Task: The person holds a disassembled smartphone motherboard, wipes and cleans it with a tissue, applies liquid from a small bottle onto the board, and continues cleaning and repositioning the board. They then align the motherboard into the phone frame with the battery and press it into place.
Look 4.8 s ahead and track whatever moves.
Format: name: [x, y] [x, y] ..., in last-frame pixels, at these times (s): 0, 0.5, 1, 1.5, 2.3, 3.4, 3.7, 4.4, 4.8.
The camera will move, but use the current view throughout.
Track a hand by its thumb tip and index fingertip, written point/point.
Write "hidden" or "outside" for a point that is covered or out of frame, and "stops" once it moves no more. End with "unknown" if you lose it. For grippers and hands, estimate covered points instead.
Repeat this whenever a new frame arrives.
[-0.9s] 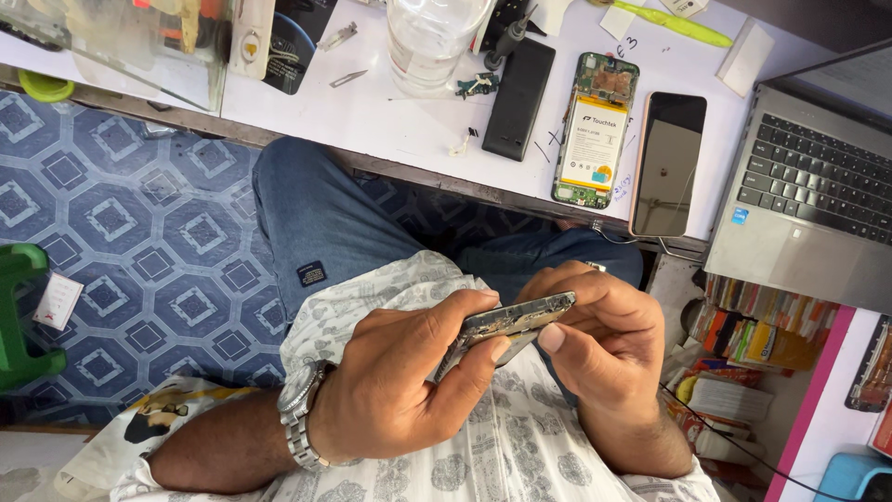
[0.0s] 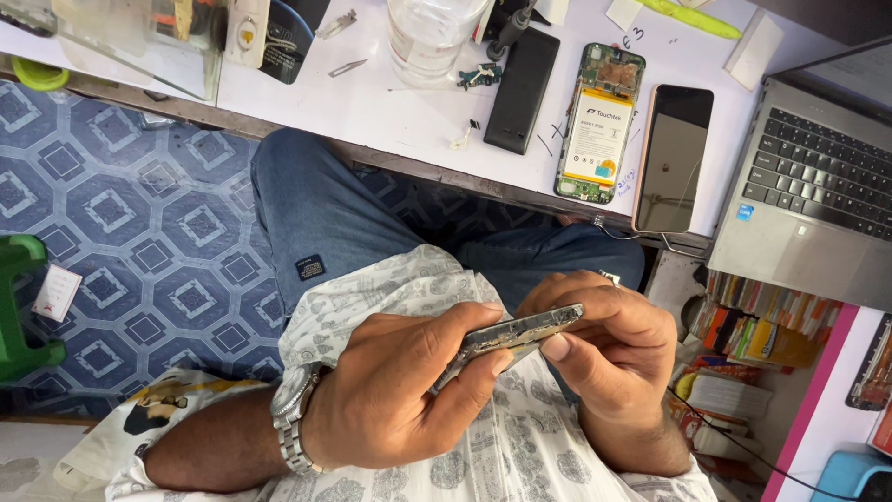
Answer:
right hand: [553, 342]/[552, 327] [555, 349]/[551, 327] [558, 344]/[553, 325] [559, 340]/[557, 320] [562, 337]/[560, 312] [565, 328]/[562, 311] [560, 326]/[555, 308] [564, 324]/[558, 303] [567, 324]/[570, 291]

